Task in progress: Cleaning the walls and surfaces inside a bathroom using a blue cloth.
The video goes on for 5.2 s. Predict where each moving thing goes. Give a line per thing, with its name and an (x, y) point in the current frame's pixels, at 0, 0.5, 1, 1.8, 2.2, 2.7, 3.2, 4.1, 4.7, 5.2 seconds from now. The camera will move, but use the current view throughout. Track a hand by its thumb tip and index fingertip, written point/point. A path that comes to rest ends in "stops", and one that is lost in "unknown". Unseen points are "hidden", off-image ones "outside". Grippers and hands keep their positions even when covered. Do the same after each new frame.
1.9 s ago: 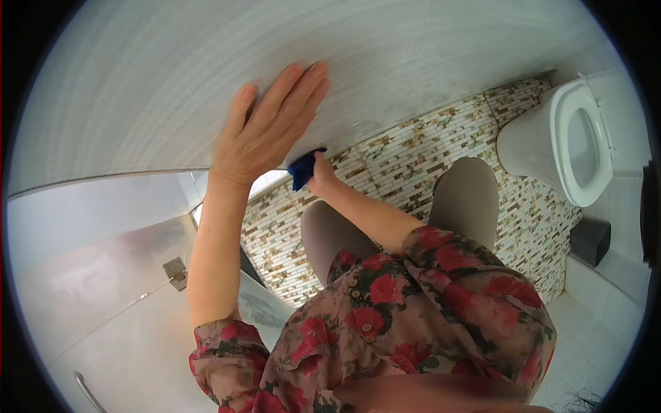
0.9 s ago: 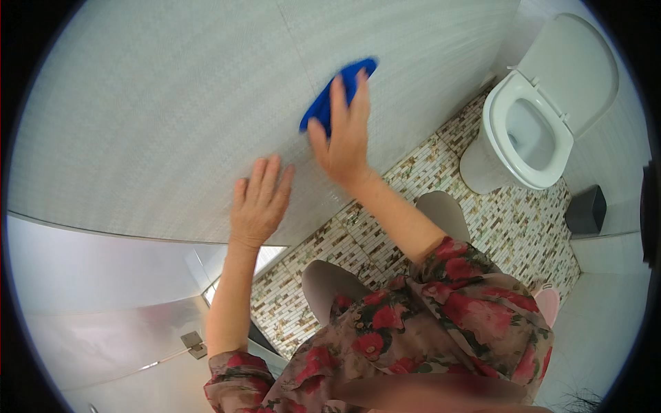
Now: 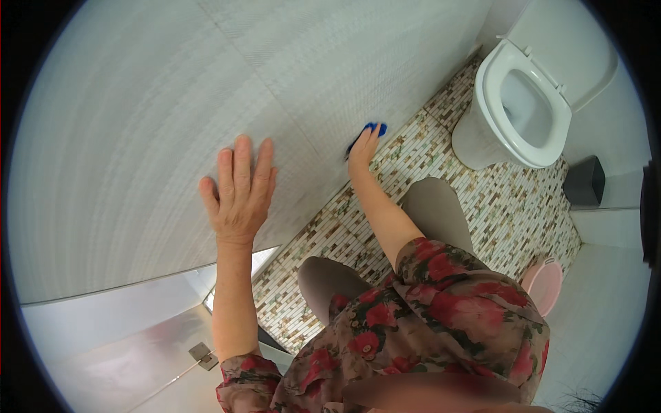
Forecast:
blue cleaning cloth: (370, 133) (372, 153) (415, 9) hidden hidden hidden hidden hidden hidden hidden
left hand: (270, 164)/(271, 140) (276, 158)/(277, 134) (267, 174)/(263, 150) unknown
right hand: (370, 126)/(381, 122) (382, 136)/(379, 141) (425, 12)/(450, 4) unknown

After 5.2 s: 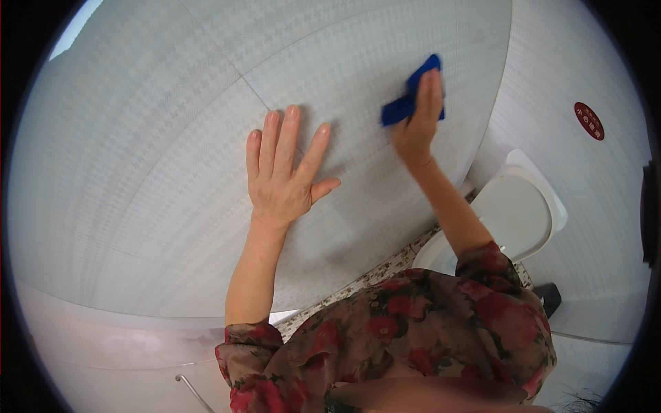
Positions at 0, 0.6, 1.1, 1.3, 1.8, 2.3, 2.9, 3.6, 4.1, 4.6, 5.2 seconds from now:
blue cleaning cloth: (416, 95) (429, 118) (394, 42) (466, 15) (409, 108) (416, 157) (429, 154) (476, 26) (487, 58) (445, 111) (474, 98)
left hand: (344, 181)/(325, 123) (349, 158)/(328, 113) (343, 159)/(320, 115) (340, 160)/(318, 116) (336, 153)/(315, 114) (336, 148)/(319, 112) (330, 146)/(314, 110) (411, 116)/(405, 69) (408, 115)/(393, 71) stops
right hand: (403, 107)/(418, 80) (420, 130)/(434, 105) (370, 66)/(382, 24) (446, 12)/outside (382, 119)/(408, 95) (408, 162)/(425, 144) (415, 157)/(438, 141) (440, 21)/(475, 2) (476, 55)/(502, 50) (425, 114)/(455, 99) (469, 100)/(488, 92)

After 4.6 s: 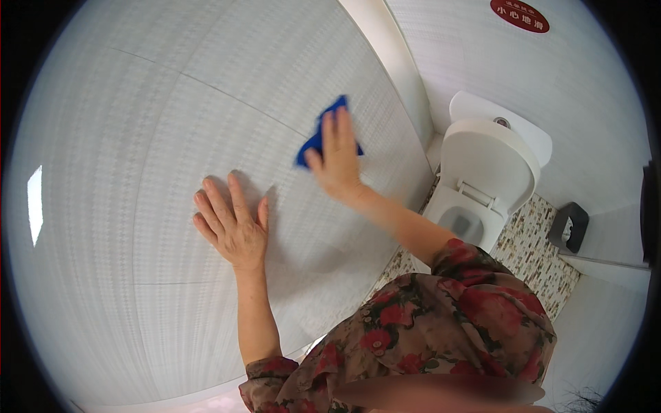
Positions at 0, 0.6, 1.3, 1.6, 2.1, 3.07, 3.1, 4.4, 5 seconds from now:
blue cleaning cloth: (328, 134) (362, 90) (314, 28) (312, 24) (340, 192) (373, 193) (368, 204) (390, 138) (406, 153)
right hand: (312, 151)/(332, 116) (357, 95)/(373, 72) (310, 19)/outside (314, 3)/outside (323, 202)/(340, 176) (366, 194)/(383, 179) (364, 208)/(379, 193) (383, 141)/(397, 129) (406, 151)/(412, 144)

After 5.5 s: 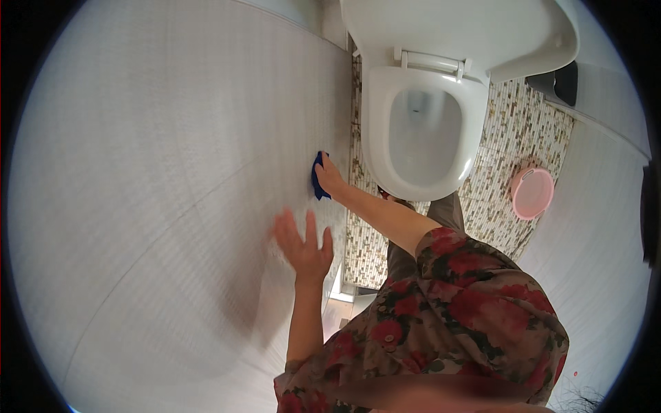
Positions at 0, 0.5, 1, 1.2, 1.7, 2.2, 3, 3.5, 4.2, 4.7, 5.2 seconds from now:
blue cleaning cloth: (319, 176) (332, 90) (336, 180) (318, 131) (316, 207) (379, 221) (451, 184) (459, 68) (55, 102) hidden (222, 56)
left hand: (323, 228)/(307, 211) (331, 191)/(322, 173) (334, 189)/(326, 171) (330, 193)/(321, 173) (320, 254)/(301, 245) (384, 258)/(368, 249) (424, 234)/(414, 240) unknown
right hand: (316, 158)/(321, 147) (330, 87)/(333, 76) (332, 172)/(331, 166) (316, 123)/(320, 112) (316, 203)/(306, 185) (374, 211)/(367, 197) (446, 163)/(430, 156) (472, 29)/(406, 6) (73, 87)/(49, 91) unknown

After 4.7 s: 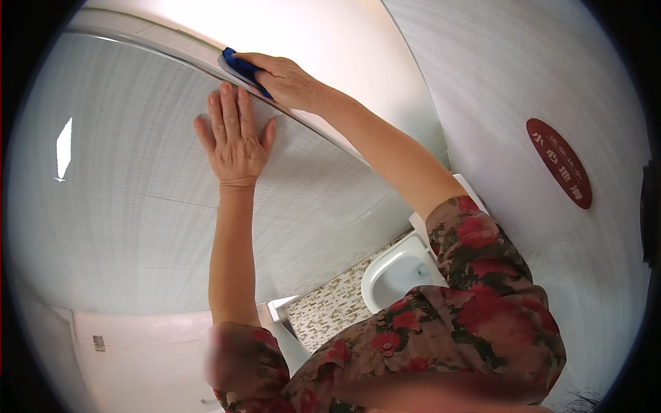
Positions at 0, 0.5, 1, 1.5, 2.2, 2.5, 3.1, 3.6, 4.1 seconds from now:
blue cleaning cloth: (244, 69) (373, 164) (372, 176) (340, 32) (198, 49) (232, 66) (250, 66) outside (395, 127)
right hand: (263, 78)/(241, 67) (372, 157)/(362, 150) (375, 167)/(369, 153) (339, 30)/(339, 16) (175, 22)/(162, 11) (234, 91)/(221, 60) (264, 80)/(247, 58) outside (389, 110)/(391, 118)

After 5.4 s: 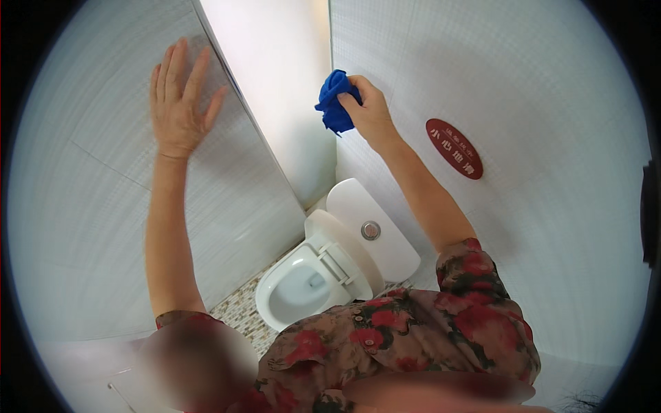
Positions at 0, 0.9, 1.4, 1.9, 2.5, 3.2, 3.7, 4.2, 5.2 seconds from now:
blue cleaning cloth: (337, 101) (413, 31) (405, 74) (349, 80) (401, 126) (373, 122) (362, 153) (345, 113) (404, 191)
left hand: (227, 82)/(218, 48) (451, 45)/(419, 13) (424, 79)/(398, 53) (357, 72)/(340, 68) (406, 122)/(386, 119) (383, 118)/(367, 115) (356, 147)/(361, 152) (348, 107)/(341, 105) (403, 179)/(407, 182)
right hand: (342, 93)/(340, 86) (478, 61)/(462, 43) (475, 59)/(464, 44) (471, 63)/(457, 43) (467, 87)/(452, 70) (437, 76)/(426, 65) (440, 75)/(426, 65) (441, 73)/(421, 66) (414, 73)/(414, 67)

